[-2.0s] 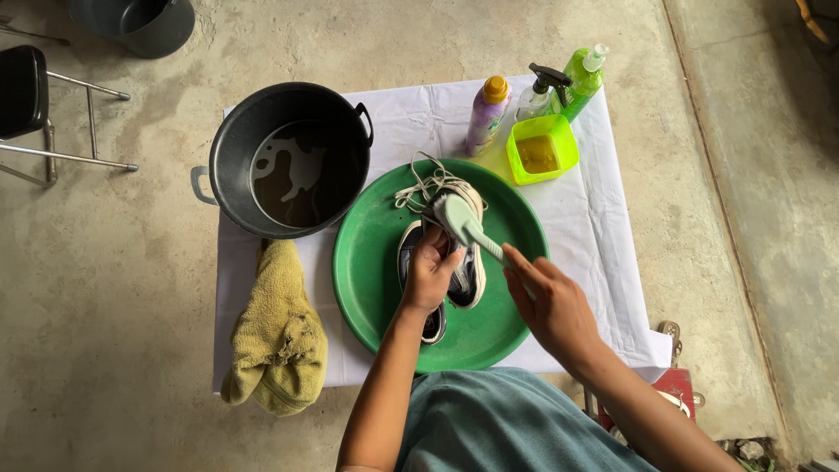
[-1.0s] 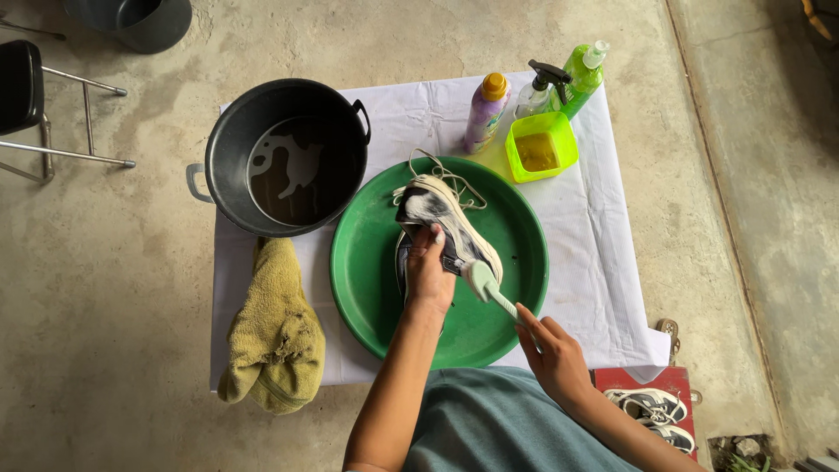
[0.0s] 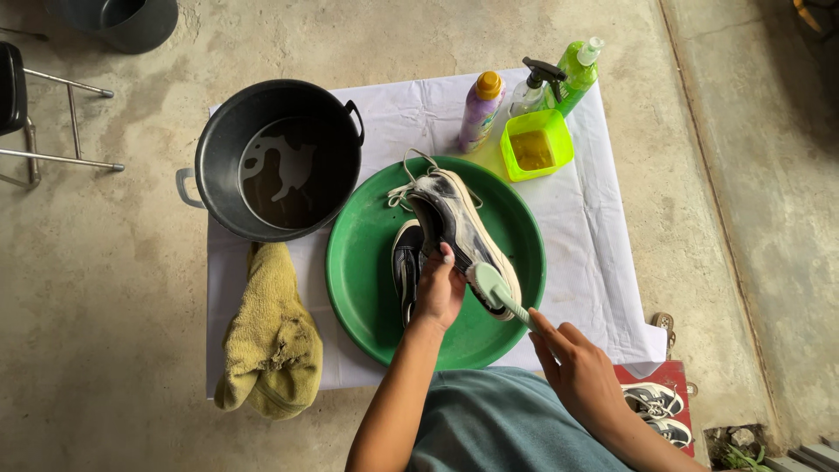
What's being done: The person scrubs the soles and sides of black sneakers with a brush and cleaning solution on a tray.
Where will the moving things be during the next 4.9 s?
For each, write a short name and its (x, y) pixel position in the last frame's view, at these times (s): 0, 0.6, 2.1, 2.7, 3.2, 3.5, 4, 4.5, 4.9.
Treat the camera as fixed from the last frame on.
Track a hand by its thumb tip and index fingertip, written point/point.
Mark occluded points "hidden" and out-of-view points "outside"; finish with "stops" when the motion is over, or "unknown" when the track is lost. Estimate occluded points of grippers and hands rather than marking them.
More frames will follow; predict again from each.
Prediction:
black sneaker with white sole: (463, 240) (446, 230) (477, 247) (470, 247) (453, 237) (478, 245) (441, 230) (470, 244) (484, 257)
pale green scrub brush: (509, 303) (503, 303) (489, 268) (499, 286) (506, 298) (513, 270) (509, 314) (524, 258) (546, 260)
left hand: (449, 254)/(455, 244) (428, 244)/(445, 230) (435, 245)/(465, 233) (422, 245)/(469, 228) (395, 239)/(447, 215) (475, 260)/(477, 234) (434, 245)/(435, 228) (448, 250)/(460, 232) (478, 263)/(440, 236)
right hand: (535, 339)/(531, 304) (526, 335)/(521, 304) (513, 306)/(511, 274) (523, 322)/(520, 292) (530, 334)/(527, 303) (528, 303)/(528, 273) (534, 348)/(531, 316) (510, 304)/(528, 294) (530, 305)/(539, 295)

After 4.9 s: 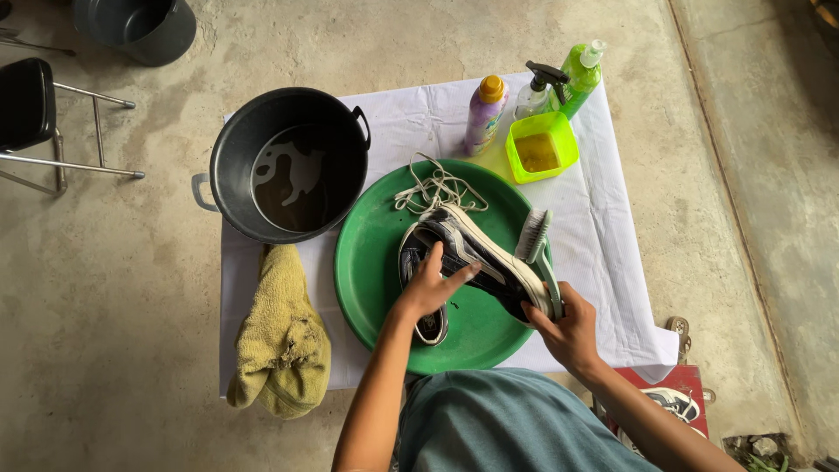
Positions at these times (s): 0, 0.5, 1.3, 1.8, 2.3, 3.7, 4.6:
black sneaker with white sole: (482, 260) (471, 257) (441, 278) (433, 275) (439, 275) (439, 272) (435, 262)
pale green scrub brush: (543, 261) (536, 254) (546, 241) (542, 243) (516, 257) (475, 282) (499, 255)
left hand: (477, 266)/(439, 241) (478, 283)/(474, 290) (453, 296)/(466, 278) (444, 302)/(452, 286) (453, 301)/(459, 294) (463, 292)/(467, 279) (451, 289)/(460, 289)
right hand: (528, 306)/(537, 296) (534, 295)/(542, 273) (563, 275)/(563, 250) (558, 278)/(555, 248) (537, 291)/(536, 261) (505, 314)/(500, 283) (517, 292)/(516, 261)

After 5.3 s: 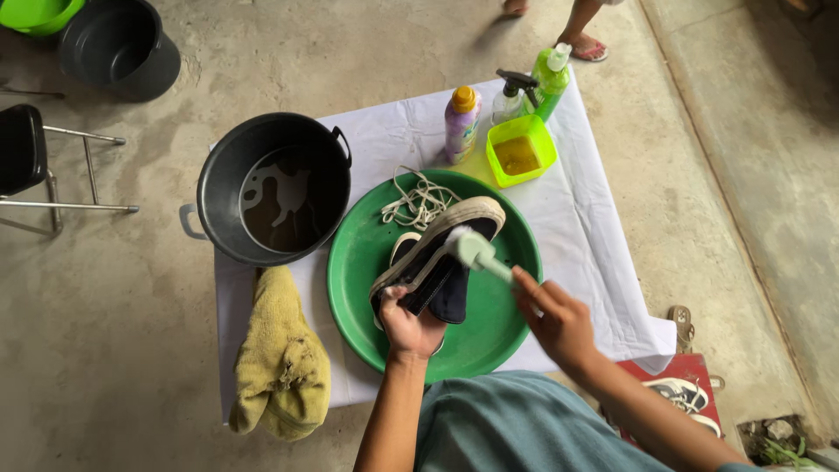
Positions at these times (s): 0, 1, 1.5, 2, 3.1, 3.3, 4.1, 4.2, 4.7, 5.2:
black sneaker with white sole: (439, 260) (456, 253) (461, 262) (454, 259) (466, 254) (466, 247) (448, 255) (458, 262) (460, 267) (454, 252)
pale green scrub brush: (496, 267) (510, 229) (516, 224) (505, 241) (508, 233) (479, 278) (506, 242) (529, 200) (529, 241) (477, 293)
left hand: (401, 287)/(424, 256) (384, 287)/(443, 251) (390, 290)/(449, 253) (376, 290)/(438, 252) (391, 283)/(455, 249) (389, 281)/(449, 245) (373, 289)/(434, 250) (384, 295)/(441, 256) (391, 293)/(453, 261) (368, 286)/(434, 244)
right hand: (518, 291)/(516, 264) (528, 262)/(528, 232) (535, 260)/(535, 229) (532, 273)/(527, 243) (530, 274)/(525, 242) (509, 311)/(499, 278) (535, 276)/(531, 247) (550, 240)/(549, 211) (549, 279)/(550, 246) (513, 321)/(506, 292)

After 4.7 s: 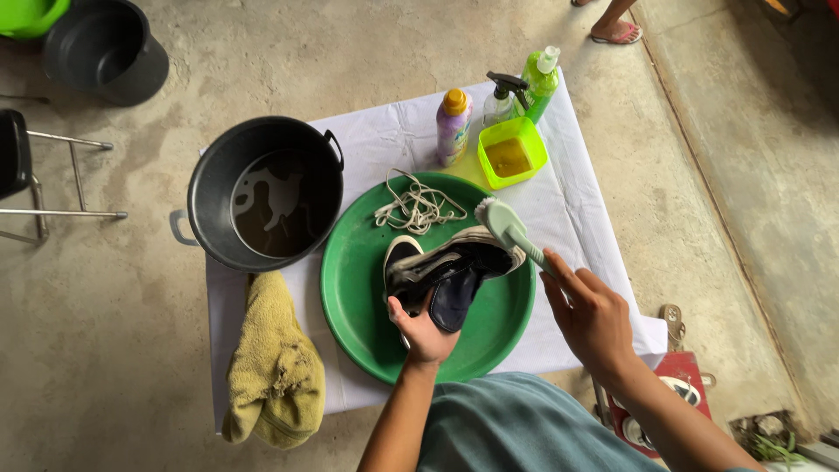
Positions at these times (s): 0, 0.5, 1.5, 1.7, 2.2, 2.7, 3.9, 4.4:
black sneaker with white sole: (456, 270) (450, 255) (449, 245) (464, 249) (469, 247) (456, 249) (430, 254) (431, 248)
pale green scrub brush: (524, 244) (474, 295) (469, 307) (517, 237) (500, 262) (484, 299) (478, 288) (488, 275)
left hand: (388, 296)/(449, 264) (365, 289)/(431, 247) (368, 277)/(437, 243) (382, 278)/(452, 241) (392, 282)/(459, 245) (380, 289)/(444, 247) (341, 278)/(419, 238) (341, 275)/(425, 239)
right hand: (544, 281)/(546, 249) (509, 323)/(502, 294) (503, 335)/(491, 300) (537, 275)/(532, 242) (531, 294)/(523, 262) (521, 327)/(504, 291) (481, 317)/(484, 283) (489, 304)/(492, 272)

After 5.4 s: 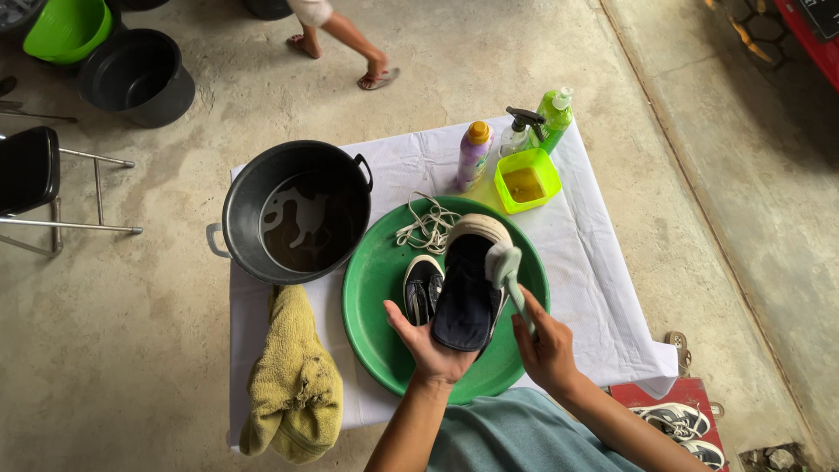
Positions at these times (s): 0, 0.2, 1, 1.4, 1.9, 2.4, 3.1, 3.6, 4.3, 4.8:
black sneaker with white sole: (472, 282) (460, 278) (462, 282) (448, 270) (463, 277) (466, 281) (459, 275) (481, 292) (474, 280) (472, 284)
pale green scrub brush: (514, 288) (514, 308) (512, 294) (506, 308) (510, 294) (507, 281) (498, 286) (506, 273) (490, 291) (512, 268)
left hand: (387, 304)/(471, 277) (375, 303)/(457, 273) (380, 301)/(461, 275) (365, 295)/(442, 261) (381, 297)/(461, 271) (384, 296)/(467, 272) (380, 296)/(453, 265) (411, 307)/(472, 281) (404, 299)/(456, 269) (400, 301)/(460, 270)
right hand: (518, 319)/(522, 288) (519, 339)/(520, 306) (516, 325)/(519, 294) (513, 335)/(513, 304) (514, 320)/(516, 289) (514, 311)/(517, 281) (508, 316)/(510, 285) (513, 308)/(515, 275) (505, 329)/(498, 292) (527, 308)/(515, 270)

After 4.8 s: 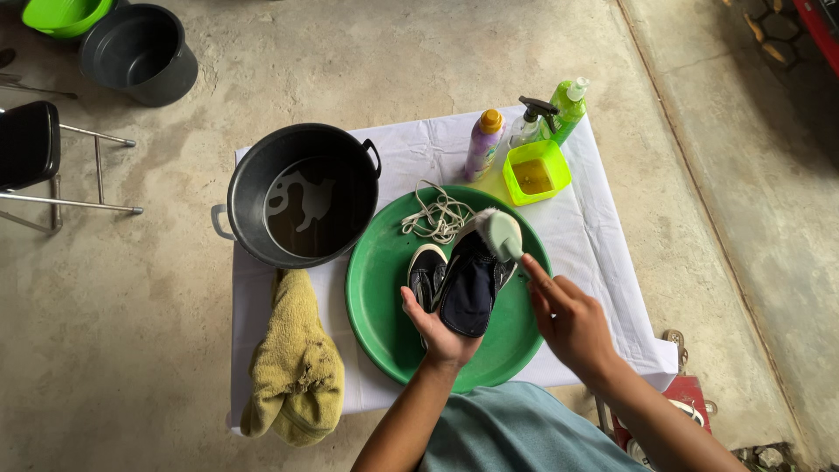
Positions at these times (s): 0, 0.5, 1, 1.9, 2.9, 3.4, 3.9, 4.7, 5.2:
black sneaker with white sole: (477, 273) (466, 273) (462, 266) (477, 267) (483, 272) (478, 279) (458, 265) (478, 273) (472, 281)
pale green scrub brush: (520, 257) (494, 283) (481, 313) (499, 273) (525, 260) (529, 259) (488, 322) (516, 269) (524, 266)
left hand: (404, 287)/(466, 258) (394, 287)/(449, 258) (392, 286)/(448, 255) (407, 280)/(465, 252) (409, 282)/(474, 257) (407, 285)/(472, 261) (386, 282)/(447, 256) (407, 282)/(468, 259) (404, 291)/(457, 263)
right hand: (534, 298)/(524, 259) (517, 320)/(503, 281) (504, 345)/(489, 306) (521, 308)/(508, 270) (539, 302)/(532, 264) (542, 297)/(536, 259) (513, 353)/(499, 313) (529, 314)/(520, 274) (536, 306)/(527, 268)

